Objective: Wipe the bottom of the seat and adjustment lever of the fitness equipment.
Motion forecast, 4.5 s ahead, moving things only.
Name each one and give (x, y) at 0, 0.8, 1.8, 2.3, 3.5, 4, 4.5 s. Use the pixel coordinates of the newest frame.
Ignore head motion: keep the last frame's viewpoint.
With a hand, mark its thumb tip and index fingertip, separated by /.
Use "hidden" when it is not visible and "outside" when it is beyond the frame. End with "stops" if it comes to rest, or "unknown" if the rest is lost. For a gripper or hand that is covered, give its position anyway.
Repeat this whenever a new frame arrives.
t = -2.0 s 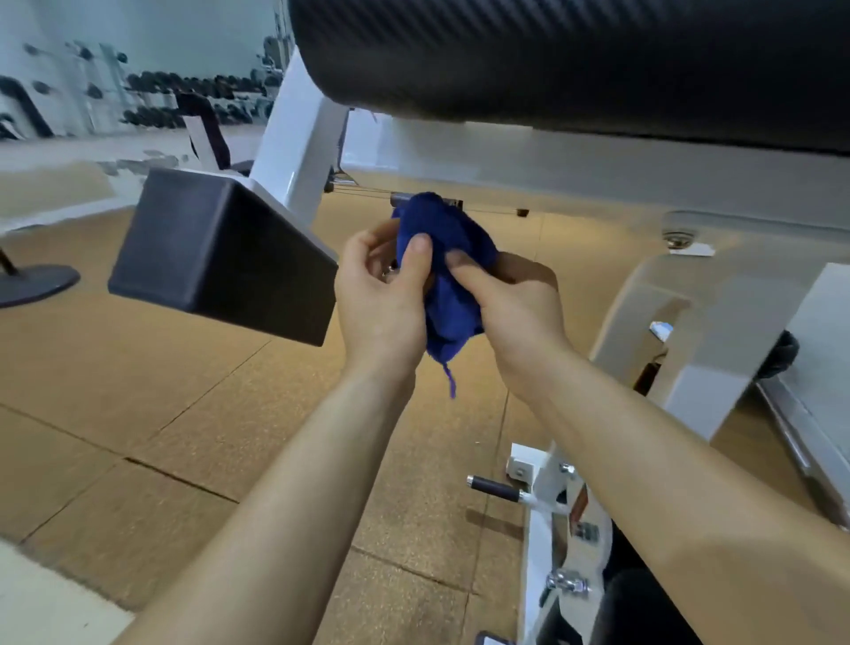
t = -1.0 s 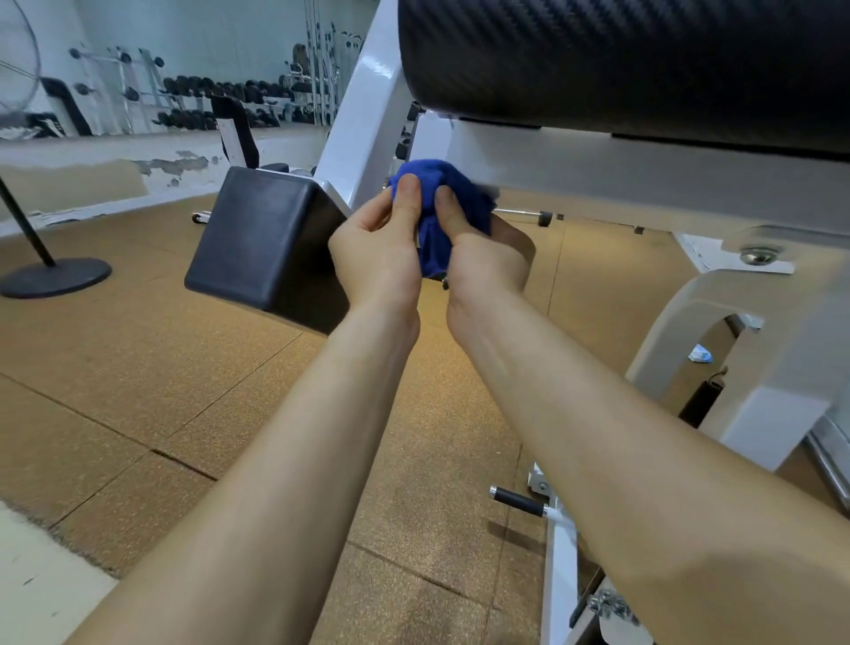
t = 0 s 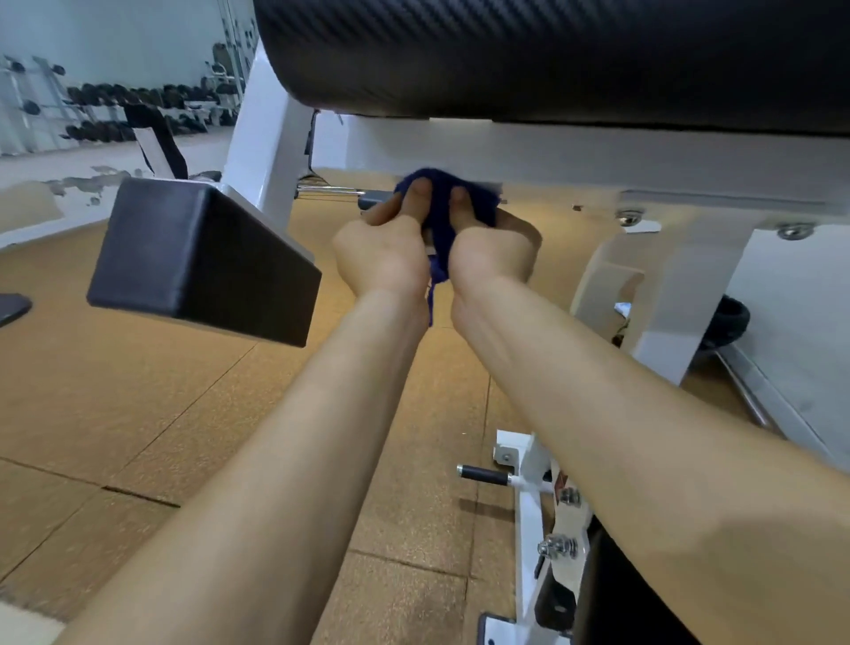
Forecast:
blue cleaning cloth: (442, 213) (529, 228) (645, 236) (650, 235) (845, 269) outside outside
left hand: (427, 188)/(422, 194) (525, 205)/(515, 207) (638, 234)/(651, 244) (632, 225)/(648, 249) (810, 264)/outside outside outside
right hand: (459, 191)/(456, 212) (536, 209)/(531, 213) (632, 246)/(608, 245) (628, 248)/(619, 240) outside/(834, 261) outside/(849, 269) outside

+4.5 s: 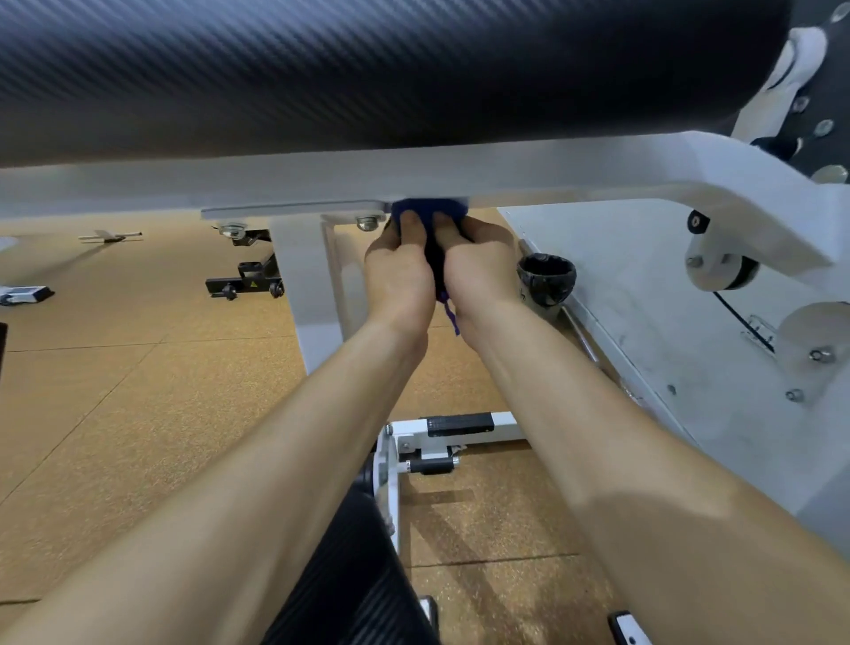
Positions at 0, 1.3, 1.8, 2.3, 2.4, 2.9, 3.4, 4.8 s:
blue cleaning cloth: (432, 233) (744, 247) (643, 220) (347, 288) (299, 318) (250, 323) (272, 347) (257, 292)
left hand: (408, 218)/(437, 221) (740, 212)/(744, 256) (627, 194)/(639, 214) (313, 266)/(342, 283) (240, 299)/(269, 304) (225, 283)/(234, 283) (210, 317)/(232, 326) (261, 304)/(253, 267)
right hand: (436, 222)/(420, 232) (757, 232)/(741, 249) (646, 188)/(629, 208) (344, 247)/(362, 300) (292, 296)/(303, 311) (259, 326)/(237, 308) (284, 337)/(286, 299) (267, 301)/(269, 280)

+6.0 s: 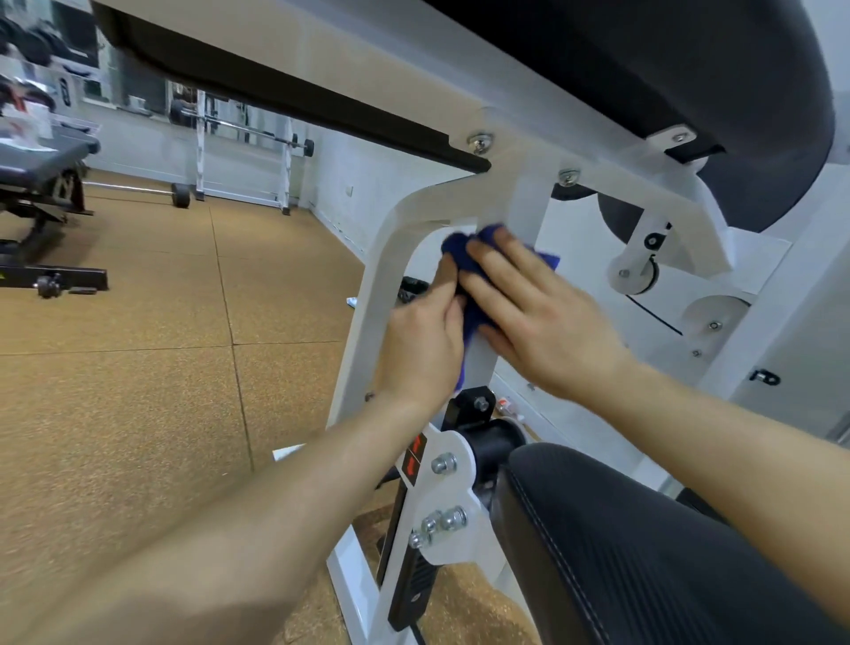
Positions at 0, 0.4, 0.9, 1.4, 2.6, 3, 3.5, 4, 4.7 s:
blue cleaning cloth: (471, 273) (483, 217) (441, 396) (403, 454) (385, 453) (379, 462) (393, 480) (386, 403) (410, 445)
left hand: (453, 292)/(458, 256) (480, 238)/(471, 197) (439, 402)/(431, 374) (381, 430)/(392, 396) (357, 463)/(368, 436) (347, 444)/(354, 431) (362, 465)/(368, 446) (344, 420)/(360, 385) (379, 473)/(403, 428)
right hand: (480, 306)/(476, 260) (512, 241)/(496, 197) (465, 396)/(449, 392) (414, 431)/(398, 420) (379, 490)/(384, 461) (349, 509)/(360, 453) (357, 536)/(382, 476) (347, 451)/(365, 388) (372, 514)/(402, 450)

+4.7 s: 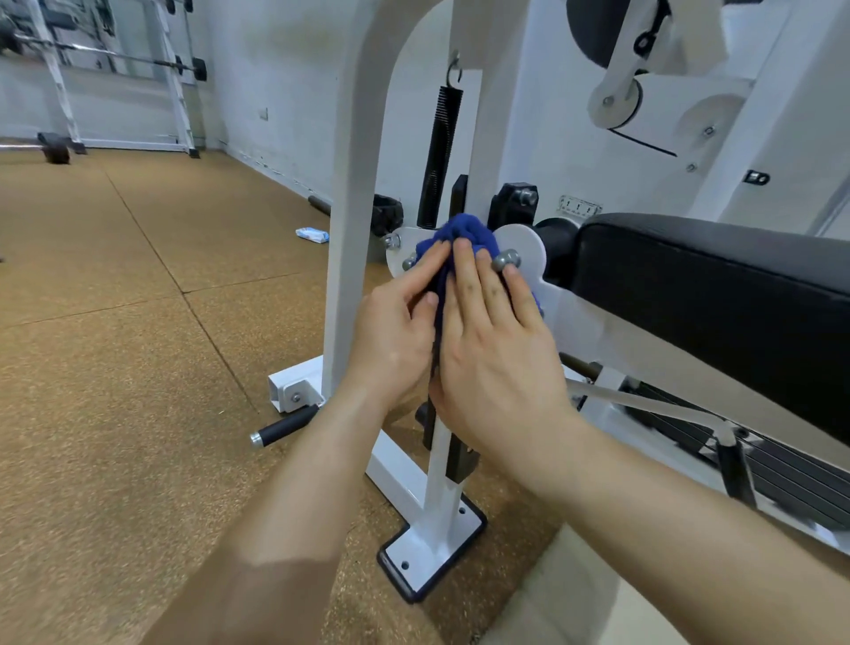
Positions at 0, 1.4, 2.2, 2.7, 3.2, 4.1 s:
blue cleaning cloth: (462, 250) (498, 252) (484, 300) (452, 350) (465, 404) (494, 384)
left hand: (427, 301)/(445, 242) (490, 256)/(517, 229) (476, 312)/(501, 298) (457, 337)/(462, 312) (460, 394)/(469, 372) (486, 379)/(484, 356)
right hand: (436, 332)/(459, 248) (472, 363)/(527, 265) (472, 393)/(505, 302) (471, 366)/(479, 306) (478, 441)/(477, 371) (504, 448)/(516, 372)

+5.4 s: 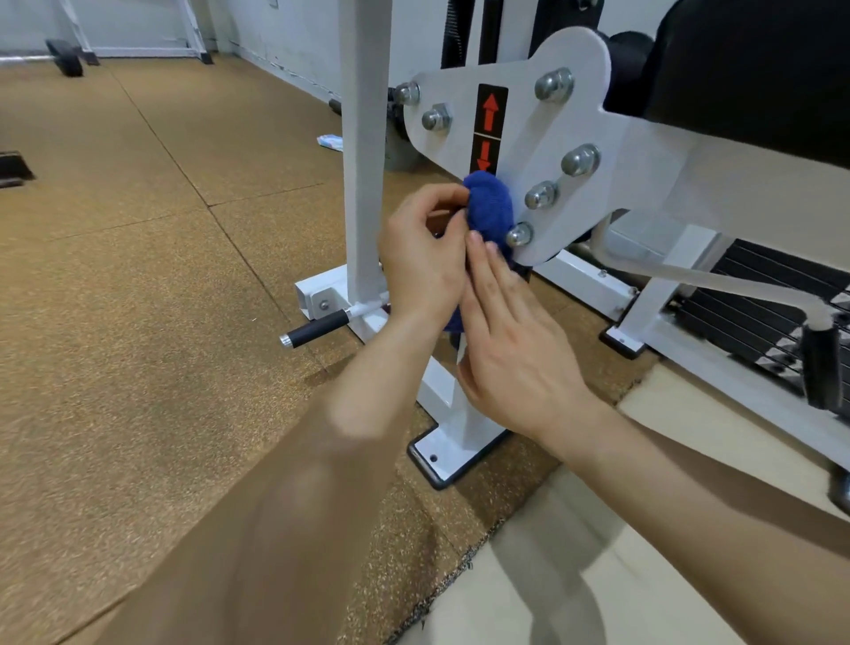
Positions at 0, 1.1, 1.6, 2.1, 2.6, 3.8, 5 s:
blue cleaning cloth: (485, 229) (463, 300) (460, 336) (450, 389) (440, 409) (421, 388) (481, 401)
left hand: (459, 218)/(470, 201) (459, 270)/(462, 255) (466, 277)/(468, 271) (451, 365)/(452, 362) (441, 414)/(439, 404) (406, 404)/(415, 376) (464, 386)/(455, 372)
right hand: (473, 337)/(473, 253) (472, 353)/(474, 290) (481, 351)/(476, 297) (475, 413)/(457, 375) (461, 446)/(446, 411) (433, 438)/(424, 395) (490, 459)/(488, 408)

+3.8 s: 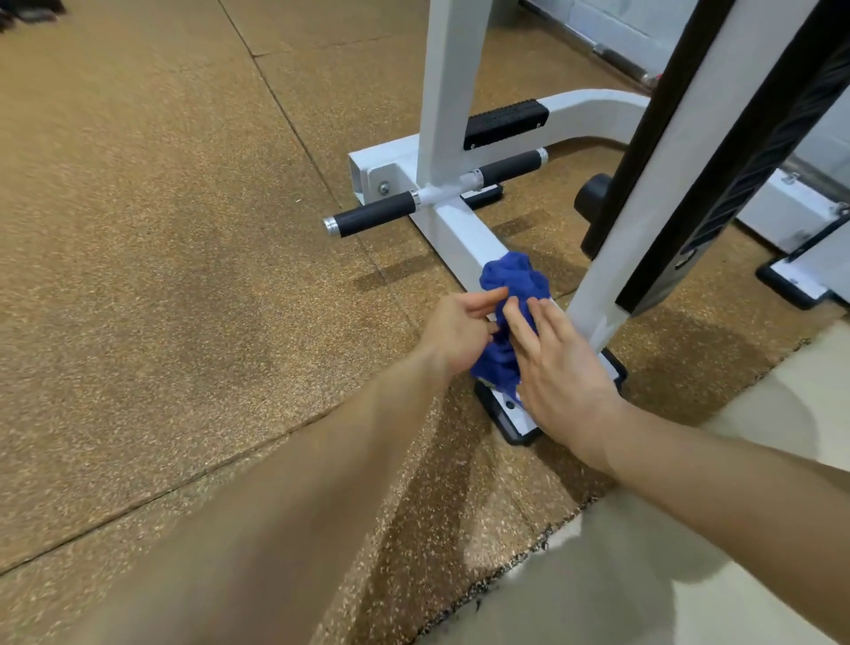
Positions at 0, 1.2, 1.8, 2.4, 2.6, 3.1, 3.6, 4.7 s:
blue cleaning cloth: (509, 313) (615, 346) (605, 369) (596, 380) (624, 345) (576, 385) (593, 396) hidden
left hand: (485, 331)/(501, 294) (594, 318)/(579, 295) (586, 330)/(577, 336) (574, 354)/(568, 360) (594, 312)/(587, 314) (553, 372)/(551, 380) (552, 338)/(555, 314) unknown
right hand: (518, 382)/(511, 322) (614, 433)/(622, 357) (613, 366)/(599, 364) (610, 355)/(618, 365) (649, 317)/(678, 315) (592, 379)/(605, 379) (636, 376)/(632, 355) unknown

